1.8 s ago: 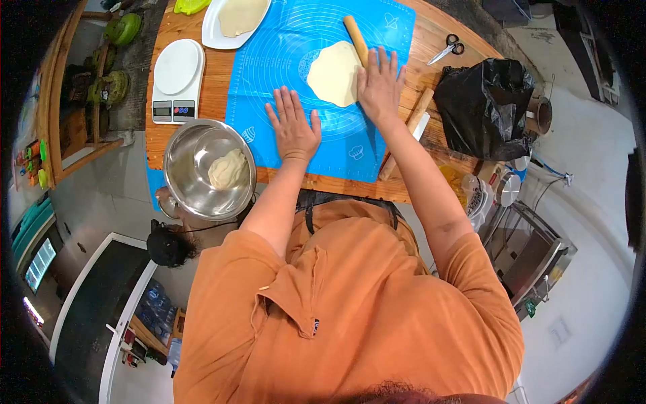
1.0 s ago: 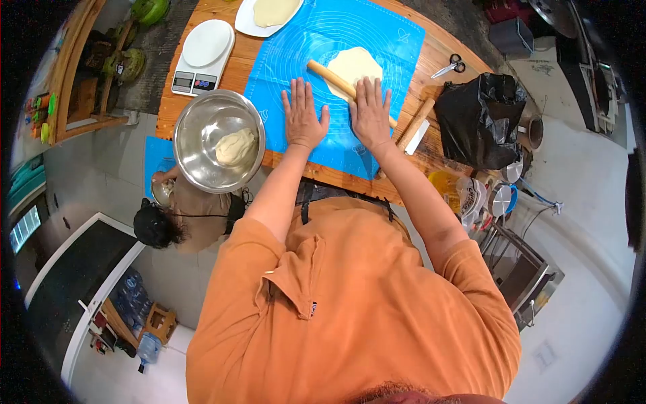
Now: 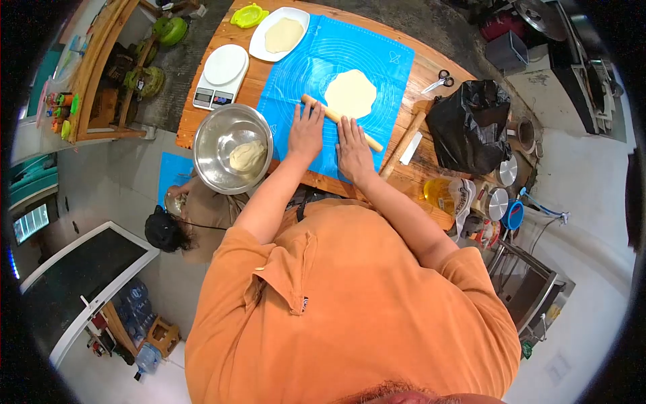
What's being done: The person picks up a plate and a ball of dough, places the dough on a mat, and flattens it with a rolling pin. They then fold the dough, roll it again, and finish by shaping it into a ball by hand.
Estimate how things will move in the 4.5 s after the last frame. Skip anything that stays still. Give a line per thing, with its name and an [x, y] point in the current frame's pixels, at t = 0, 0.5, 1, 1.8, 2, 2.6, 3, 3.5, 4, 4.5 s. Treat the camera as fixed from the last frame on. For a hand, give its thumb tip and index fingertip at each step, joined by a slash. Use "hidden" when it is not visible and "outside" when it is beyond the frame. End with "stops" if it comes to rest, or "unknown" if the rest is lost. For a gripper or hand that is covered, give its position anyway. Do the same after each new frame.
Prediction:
light wooden rolling pin: [341, 122] [334, 130] [326, 99] [318, 112] [349, 97] [358, 110] [343, 124] [376, 120] [371, 112] [329, 113]
left hand: [317, 126]/[322, 106] [315, 121]/[318, 106] [320, 98]/[332, 85] [309, 118]/[309, 99] [319, 137]/[314, 117] [318, 158]/[316, 135] [317, 164]/[315, 141] [333, 143]/[337, 123] [333, 143]/[338, 122] [332, 150]/[328, 126]
right hand: [339, 143]/[342, 122] [351, 145]/[347, 125] [347, 128]/[347, 106] [343, 138]/[339, 115] [367, 128]/[367, 106] [363, 135]/[359, 116] [355, 144]/[359, 124] [384, 145]/[392, 124] [378, 140]/[389, 124] [355, 142]/[355, 122]

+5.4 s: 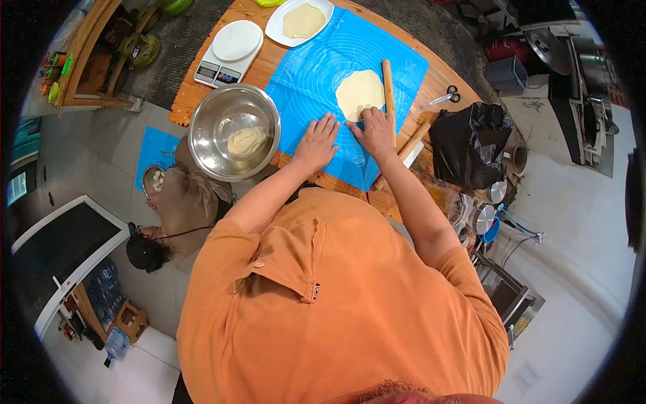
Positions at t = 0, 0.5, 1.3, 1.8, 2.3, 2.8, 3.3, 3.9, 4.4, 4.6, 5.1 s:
flat round dough sheet: [360, 96] [360, 96] [360, 96] [360, 96] [354, 98] [359, 98] [360, 99] [358, 101] [360, 103] [362, 105] [371, 107]
left hand: [337, 146]/[337, 122] [336, 146]/[337, 121] [344, 51]/[336, 48] [341, 70]/[336, 68] [340, 102]/[338, 81] [347, 92]/[342, 84] [341, 82]/[339, 84] [343, 86]/[341, 81] [349, 91]/[348, 82] [351, 94]/[351, 88] [359, 114]/[360, 110]
right hand: [349, 124]/[364, 120] [346, 122]/[362, 118] [360, 114]/[368, 112] [379, 98]/[381, 87] [370, 81]/[362, 66] [369, 75]/[367, 71] [368, 72]/[369, 70] [368, 79]/[367, 75] [374, 91]/[374, 87] [376, 97]/[377, 92] [384, 118]/[383, 111]

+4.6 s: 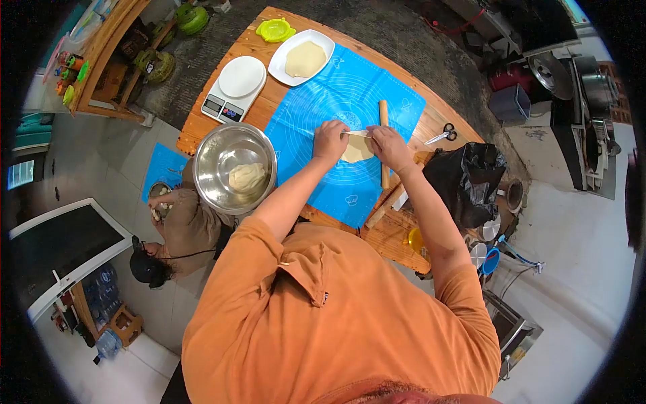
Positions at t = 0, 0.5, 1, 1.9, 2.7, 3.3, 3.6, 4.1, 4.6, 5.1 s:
flat round dough sheet: [357, 146] [364, 149] [361, 161] [367, 189] [351, 189] [355, 169] [354, 153] [314, 133] [338, 149] [340, 158]
left hand: [346, 136]/[347, 130] [352, 156]/[353, 153] [355, 172]/[356, 168] [356, 190]/[360, 184] [344, 201]/[355, 186] [345, 168]/[349, 160] [346, 152]/[346, 148] [324, 121]/[320, 117] [336, 127]/[337, 127] [331, 138]/[331, 138]
right hand: [369, 140]/[370, 135] [375, 161]/[375, 154] [381, 175]/[380, 170] [386, 194]/[386, 188] [376, 183]/[376, 177] [376, 161]/[376, 157] [374, 147]/[372, 138] [375, 172]/[373, 166] [369, 170]/[347, 172] [363, 152]/[358, 150]

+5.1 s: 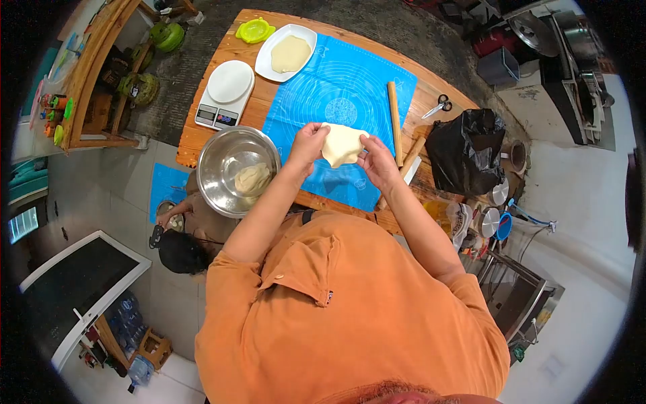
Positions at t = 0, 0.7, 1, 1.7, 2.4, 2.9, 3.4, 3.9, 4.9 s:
flat round dough sheet: [342, 144] [354, 75] [352, 62] [343, 63] stops
large lump of dough: [252, 179] [252, 179] [252, 179] [252, 179] [252, 179] [257, 174] [244, 171] [264, 179] [297, 201]
left hand: [330, 125]/[330, 126] [342, 62]/[340, 64] [338, 50]/[337, 51] [330, 66]/[318, 66] [254, 171]/[242, 153] [259, 189]/[250, 165] [252, 183]/[245, 160] [275, 196]/[263, 155] [310, 200]/[320, 185]
right hand: [363, 135]/[358, 134] [370, 71]/[370, 67] [366, 56]/[367, 52] [364, 67]/[372, 64] [357, 152]/[357, 144] [318, 172]/[317, 161] [273, 188]/[272, 159] [269, 195]/[265, 167] [306, 215]/[299, 185]

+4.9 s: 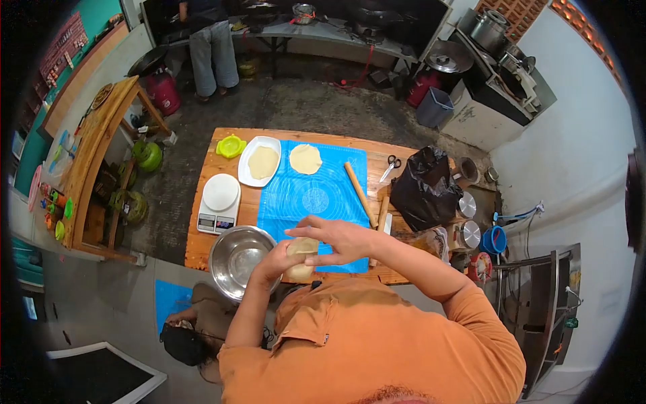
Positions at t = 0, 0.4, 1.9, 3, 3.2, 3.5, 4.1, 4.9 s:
large lump of dough: [301, 259] [301, 270] [300, 245] [302, 257] [299, 259] [303, 261] [306, 258] [308, 256]
left hand: [310, 258]/[314, 249] [308, 270]/[315, 256] [302, 235]/[313, 232] [309, 248]/[314, 246] [306, 247]/[313, 245] [310, 253]/[317, 249] [315, 259]/[313, 256] [324, 249]/[322, 246]
right hand: [311, 262]/[300, 243] [312, 274]/[299, 255] [318, 252]/[294, 220] [323, 254]/[313, 236] [320, 260]/[304, 238] [321, 259]/[313, 245] [330, 248]/[326, 240] [332, 255]/[323, 235]

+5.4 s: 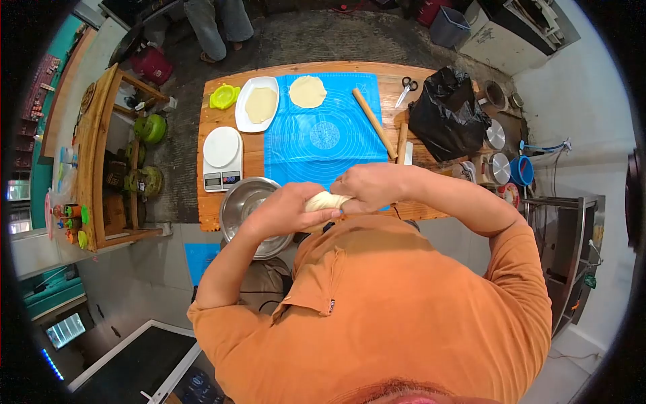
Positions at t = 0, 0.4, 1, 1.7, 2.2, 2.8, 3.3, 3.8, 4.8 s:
large lump of dough: [322, 203] [320, 185] [268, 213] [276, 222] [276, 222] [276, 222] [276, 222] hidden hidden
small piece of dough: hidden [354, 194] [358, 156] hidden hidden hidden hidden hidden hidden
left hand: [337, 216]/[323, 205] [315, 194]/[315, 176] [277, 214]/[266, 209] [299, 131]/[333, 120] [324, 143]/[351, 112] [403, 130]/[401, 86] [457, 141]/[463, 109] [438, 116]/[445, 68] [364, 90]/[395, 66]
right hand: [341, 208]/[346, 197] [347, 197]/[338, 203] [362, 137]/[345, 146] [314, 166]/[308, 138] [339, 171]/[341, 109] [438, 196]/[440, 109] [517, 189]/[509, 106] [473, 203]/[488, 104] [396, 189]/[399, 80]

